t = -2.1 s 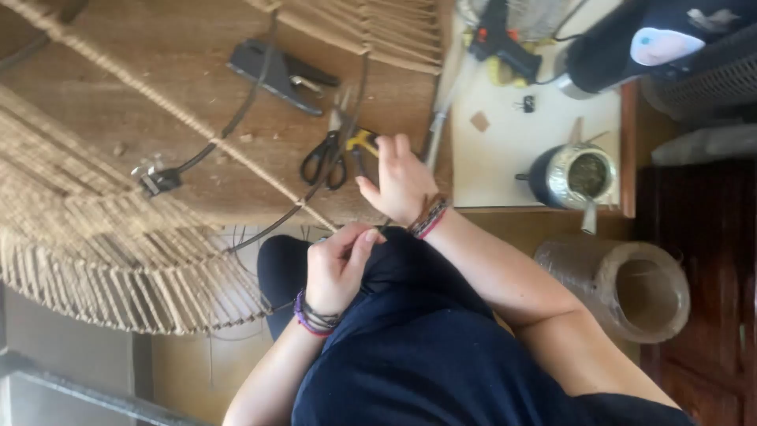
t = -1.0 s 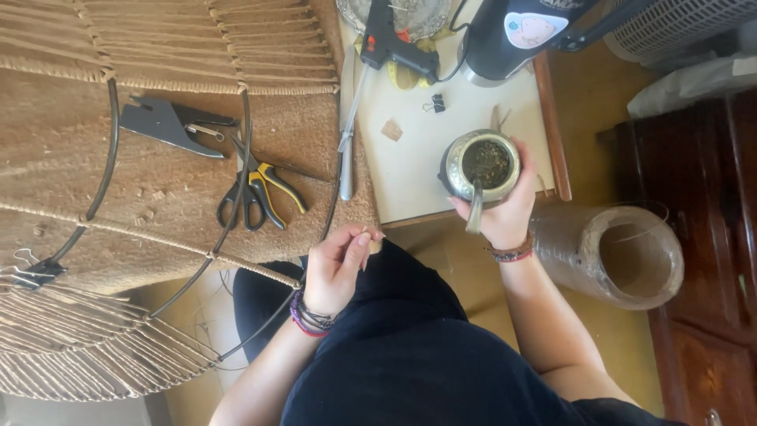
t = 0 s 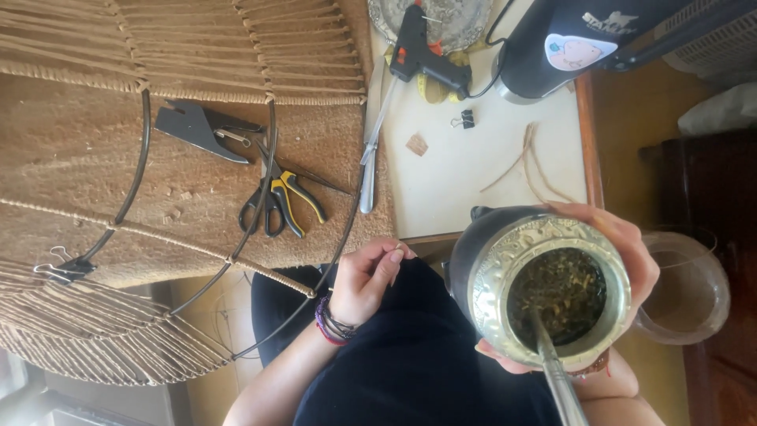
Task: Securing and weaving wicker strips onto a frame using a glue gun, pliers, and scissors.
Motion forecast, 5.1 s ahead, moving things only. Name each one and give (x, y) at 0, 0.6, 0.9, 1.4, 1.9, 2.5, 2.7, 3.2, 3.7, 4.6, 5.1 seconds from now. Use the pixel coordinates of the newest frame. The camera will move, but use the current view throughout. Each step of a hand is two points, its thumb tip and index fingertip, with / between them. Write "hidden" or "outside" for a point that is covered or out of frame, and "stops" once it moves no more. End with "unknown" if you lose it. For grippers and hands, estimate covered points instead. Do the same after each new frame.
metal-rimmed mate cup with straw: (544, 288) (538, 277) (537, 277) (493, 190) (553, 143) (553, 143) (553, 143) (553, 143) hidden hidden hidden
black hot glue gun: (419, 54) (419, 54) (419, 54) (419, 54) (419, 54) (442, 10) outside outside (278, 108) (244, 373) (262, 351)
loose tan wicker strip: (399, 247) (399, 246) (398, 243) (381, 240) (362, 239) (322, 256) (319, 259) (300, 280) (268, 322) (208, 416) (203, 413)
left hand: (399, 253)/(412, 257) (399, 252)/(412, 256) (397, 254)/(408, 254) (380, 244)/(396, 242) (359, 243)/(377, 238) (324, 270)/(338, 262) (321, 274)/(334, 266) (302, 293)/(316, 281) (270, 337)/(267, 334) (199, 414)/(191, 413) (195, 410)/(189, 409)
right hand: (475, 354)/(612, 224) (474, 336)/(599, 218) (476, 332)/(590, 210) (452, 218)/(525, 161) (480, 218)/(503, 215) (479, 27)/(489, 5) (473, 20)/outside outside (375, 109)/(367, 88) (326, 316)/(310, 282) (339, 300)/(323, 266)

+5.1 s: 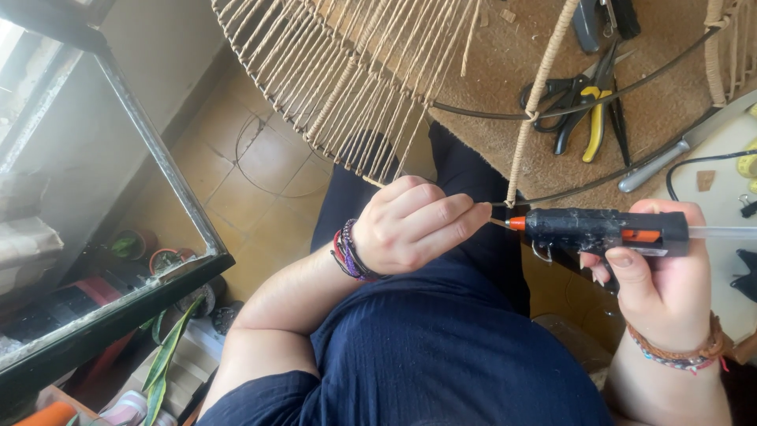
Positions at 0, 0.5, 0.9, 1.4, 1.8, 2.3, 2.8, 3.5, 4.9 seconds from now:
black hot glue gun: (597, 231) (574, 220) (489, 222) (485, 225) (548, 226) (623, 223) (601, 220) (598, 219) (623, 234)
loose tan wicker strip: (498, 221) (439, 146) (561, 161) (557, 180) (501, 142) (498, 214) (490, 210) (493, 208) (513, 206)
left hand: (476, 209)/(485, 204) (450, 168)/(444, 156) (547, 207)/(514, 183) (535, 202)/(535, 190) (471, 154)/(494, 155) (464, 204)/(480, 188) (462, 203)/(477, 186) (464, 201)/(481, 185) (477, 198)/(497, 183)
right hand: (613, 250)/(639, 217) (575, 242)/(587, 196) (499, 236)/(499, 204) (504, 236)/(497, 220) (559, 241)/(547, 199) (631, 240)/(650, 201) (613, 232)/(644, 202) (609, 234)/(640, 199) (623, 250)/(663, 219)

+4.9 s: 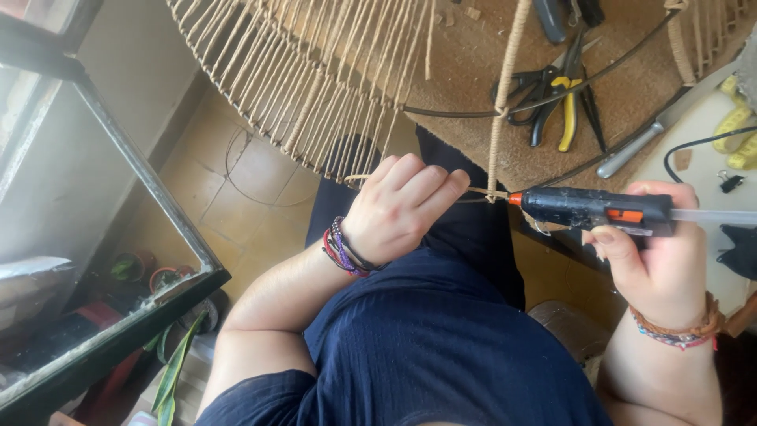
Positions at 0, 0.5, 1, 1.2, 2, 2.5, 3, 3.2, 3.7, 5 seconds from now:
black hot glue gun: (594, 209) outside (744, 108) stops
loose tan wicker strip: (486, 192) (491, 158) (421, 125) (411, 121) (409, 101) (413, 102) (411, 102) (412, 103) (414, 103) (419, 98)
left hand: (451, 187)/(469, 170) (470, 176)/(489, 158) (418, 140)/(421, 137) (408, 136)/(412, 133) (402, 122)/(410, 96) (406, 125)/(413, 97) (406, 120)/(411, 97) (407, 120)/(410, 96) (407, 120)/(410, 98) (419, 103)/(421, 104)
right hand: (599, 226)/(635, 193) outside (746, 89)/(729, 78) (503, 86)/(493, 73) (422, 66)/(425, 69) (427, 65)/(427, 68) (417, 74)/(421, 83) (413, 77)/(421, 84) (411, 80)/(423, 85) (554, 133)/(589, 118)

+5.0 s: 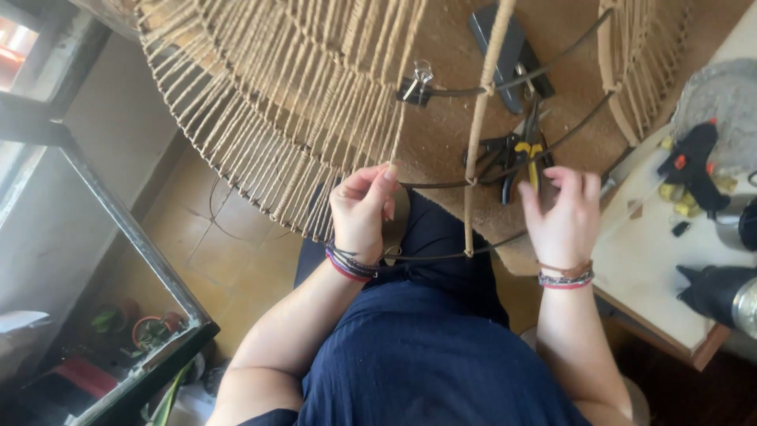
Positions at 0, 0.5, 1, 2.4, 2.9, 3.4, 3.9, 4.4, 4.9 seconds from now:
yellow and black pliers: (528, 151) (551, 175) (507, 203) (463, 181) (460, 178) (460, 174) (454, 176) (465, 174) (461, 179)
loose tan wicker strip: (392, 163) (393, 163) (402, 164) (394, 171) (405, 191) (404, 187) (395, 167) (405, 170) (394, 185)
left hand: (392, 169)/(394, 168) (388, 177)/(390, 172) (398, 177)/(400, 173) (390, 183)/(388, 187) (364, 193)/(340, 217) (354, 193)/(352, 218) (395, 177)/(399, 168) (403, 180)/(410, 180) (402, 205)/(398, 161)
right hand: (516, 184)/(546, 170) (549, 204)/(560, 182) (529, 220)/(515, 190) (494, 188)/(471, 165) (479, 190)/(466, 167) (478, 187)/(465, 166) (482, 192)/(461, 168) (498, 178)/(477, 156) (491, 188)/(472, 166)

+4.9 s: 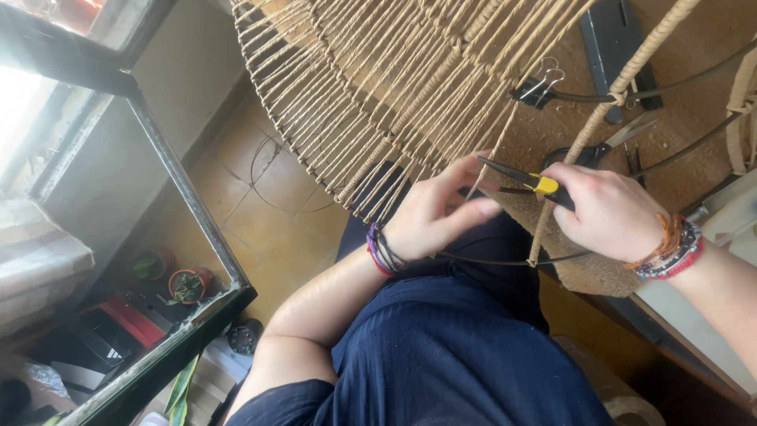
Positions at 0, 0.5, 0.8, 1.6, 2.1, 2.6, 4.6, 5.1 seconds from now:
yellow and black pliers: (544, 186) (546, 185) (542, 185) (538, 194) (542, 185) (539, 184) (626, 188) (626, 188)
dark gray plier stapler: (616, 57) (616, 57) (616, 57) (616, 57) (616, 57) (616, 57) (668, 182) (603, 202)
loose tan wicker strip: (478, 182) (481, 176) (488, 169) (487, 174) (484, 170) (485, 169) (492, 181) (486, 178)
left hand: (487, 205)/(483, 158) (473, 183)/(473, 187) (481, 179)/(485, 186) (481, 182)/(485, 193) (478, 181)/(494, 176) (476, 182)/(494, 173) (488, 191)/(500, 187) (481, 188)/(490, 196)
right hand: (567, 199)/(550, 172) (554, 202)/(543, 187) (566, 198)/(550, 172) (564, 204)/(548, 177) (566, 201)/(549, 171) (557, 201)/(545, 178) (681, 216)/(690, 197) (588, 251)/(575, 206)

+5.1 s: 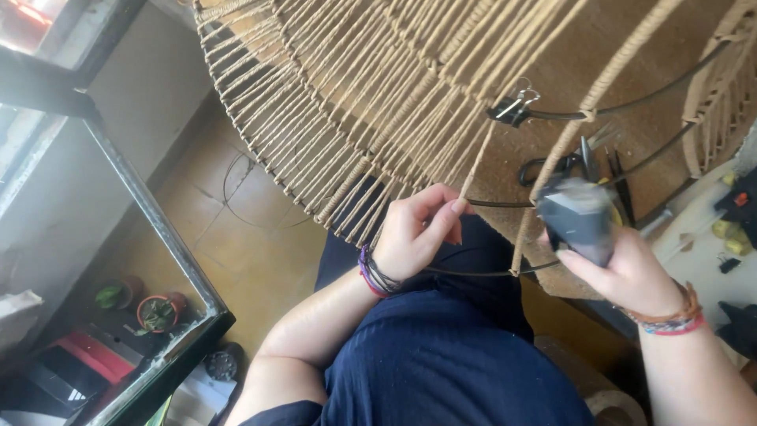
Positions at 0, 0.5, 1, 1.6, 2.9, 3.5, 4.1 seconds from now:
dark gray plier stapler: (577, 219) (514, 217) (509, 224) (508, 225) (619, 260) (630, 262) (661, 284)
black tweezers: (621, 187) (621, 187) (621, 187) (621, 187) (621, 187) (621, 187) (608, 171)
loose tan wicker strip: (462, 196) (463, 191) (455, 196) (456, 195) (466, 177) (472, 188) (472, 188)
left hand: (459, 206)/(467, 213) (452, 207)/(460, 208) (447, 210)/(455, 210) (448, 206)/(455, 212) (464, 188)/(472, 178) (496, 233)/(506, 225) (626, 216)/(623, 219)
right hand: (565, 260)/(551, 217) (529, 255)/(527, 218) (537, 265)/(530, 218) (531, 251)/(531, 228) (602, 295)/(595, 252) (616, 294)/(621, 263) (631, 308)/(641, 287)

